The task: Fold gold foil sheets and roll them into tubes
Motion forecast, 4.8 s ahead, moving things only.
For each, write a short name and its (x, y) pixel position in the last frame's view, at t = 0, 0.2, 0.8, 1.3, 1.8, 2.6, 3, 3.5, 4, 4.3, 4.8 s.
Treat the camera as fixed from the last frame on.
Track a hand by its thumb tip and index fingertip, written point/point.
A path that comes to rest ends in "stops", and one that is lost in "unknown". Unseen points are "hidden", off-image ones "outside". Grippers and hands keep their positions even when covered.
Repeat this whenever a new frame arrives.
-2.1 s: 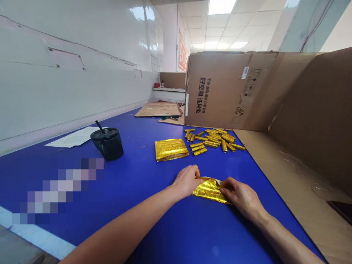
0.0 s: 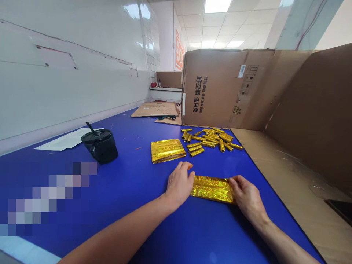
gold foil sheet with tan paper backing: (212, 189) (212, 189) (212, 191) (209, 189) (211, 188) (208, 190) (203, 184) (203, 183) (198, 181) (203, 179) (204, 179)
left hand: (193, 173)/(195, 169) (217, 201)/(220, 185) (229, 230)/(225, 189) unknown
right hand: (229, 179)/(229, 185) (229, 180)/(227, 186) (209, 199)/(206, 179) (208, 203)/(209, 181) (210, 197)/(209, 178) (210, 203)/(206, 179) (197, 195)/(200, 173) (198, 191)/(197, 172) (198, 178)/(200, 164) (202, 181)/(201, 166) (200, 178)/(201, 165)

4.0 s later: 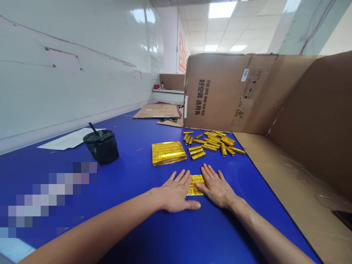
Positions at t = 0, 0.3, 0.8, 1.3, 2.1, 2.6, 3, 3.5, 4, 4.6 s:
gold foil sheet with tan paper backing: (199, 185) (204, 183) (205, 184) (209, 183) (206, 183) (203, 183) (207, 183) (204, 181) (209, 187) (207, 187)
left hand: (203, 205)/(195, 175) (234, 206)/(220, 171) (219, 200)/(208, 171) (219, 202)/(207, 175) (216, 203)/(208, 174) (202, 202)/(191, 172) (219, 213)/(213, 179) (207, 207)/(203, 178) (192, 174)/(195, 179) (215, 212)/(208, 181)
right hand: (199, 182)/(201, 168) (203, 185)/(202, 169) (201, 182)/(202, 168) (224, 182)/(225, 170) (204, 192)/(205, 174) (204, 193)/(206, 174) (205, 194)/(206, 174) (215, 189)/(211, 186) (221, 174)/(219, 180) (211, 183)/(209, 175)

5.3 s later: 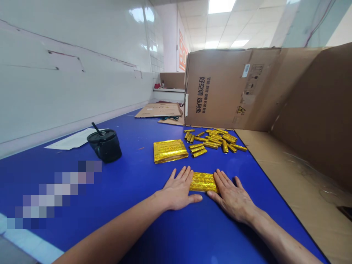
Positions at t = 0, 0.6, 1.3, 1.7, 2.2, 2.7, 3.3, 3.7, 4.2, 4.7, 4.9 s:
gold foil sheet with tan paper backing: (204, 182) (207, 181) (209, 176) (206, 174) (205, 174) (206, 171) (205, 176) stops
left hand: (203, 198)/(194, 172) (205, 189)/(196, 170) (202, 197)/(200, 185) (200, 197)/(198, 186) (198, 194)/(195, 182) (188, 178)/(191, 180) (188, 176)/(190, 176) (189, 174)/(189, 173) (189, 174)/(188, 173) (189, 174)/(187, 171) (195, 178)/(198, 176)
right hand: (207, 191)/(214, 174) (217, 181)/(215, 183) (225, 168)/(224, 170) (213, 190)/(215, 187) (214, 190)/(215, 194) (213, 187)/(214, 188) (218, 182)/(219, 188) stops

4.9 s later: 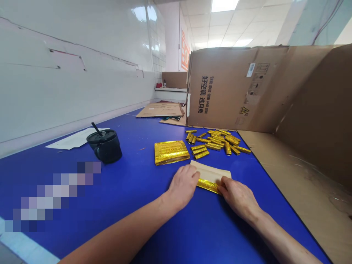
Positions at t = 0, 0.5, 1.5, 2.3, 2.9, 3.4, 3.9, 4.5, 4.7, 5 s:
gold foil sheet with tan paper backing: (209, 177) (208, 179) (209, 182) (219, 209) (212, 202) (215, 200) (211, 194) stops
left hand: (198, 182)/(200, 179) (219, 219)/(213, 191) (198, 191)/(201, 187) (208, 217)/(217, 205) (200, 201)/(199, 203) (210, 232)/(205, 203) (218, 214)/(204, 205) (206, 202)/(203, 205) (200, 201)/(202, 203) (199, 202)/(202, 201)
right hand: (222, 186)/(222, 190) (226, 187)/(227, 190) (198, 239)/(193, 204) (212, 193)/(202, 186) (218, 190)/(222, 186) (248, 220)/(223, 188) (233, 193)/(235, 198) (229, 194)/(232, 199) (228, 193)/(231, 196) (228, 191)/(230, 194)

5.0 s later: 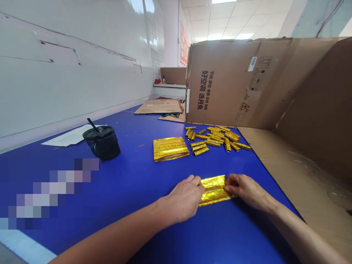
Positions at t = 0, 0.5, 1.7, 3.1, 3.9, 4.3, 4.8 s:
left hand: (198, 198)/(201, 197) (206, 206)/(206, 199) (207, 216)/(208, 214) (227, 261)/(217, 205) outside/(215, 205) (222, 261)/(215, 204) (220, 262)/(217, 211)
right hand: (227, 186)/(229, 190) (225, 181)/(226, 181) (222, 181)/(215, 177) (214, 191)/(205, 169) (215, 186)/(214, 165) (215, 184)/(210, 169) (209, 193)/(206, 171)

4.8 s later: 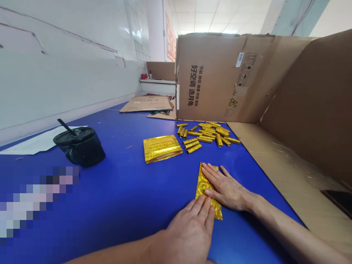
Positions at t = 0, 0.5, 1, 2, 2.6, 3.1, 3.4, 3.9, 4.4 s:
left hand: (222, 261)/(215, 209) (213, 242)/(216, 221) (215, 238)/(217, 221) (217, 245)/(216, 232) (215, 239)/(214, 229) (213, 199)/(215, 199) (207, 205)/(210, 206) (208, 234)/(217, 202) (211, 240)/(217, 200)

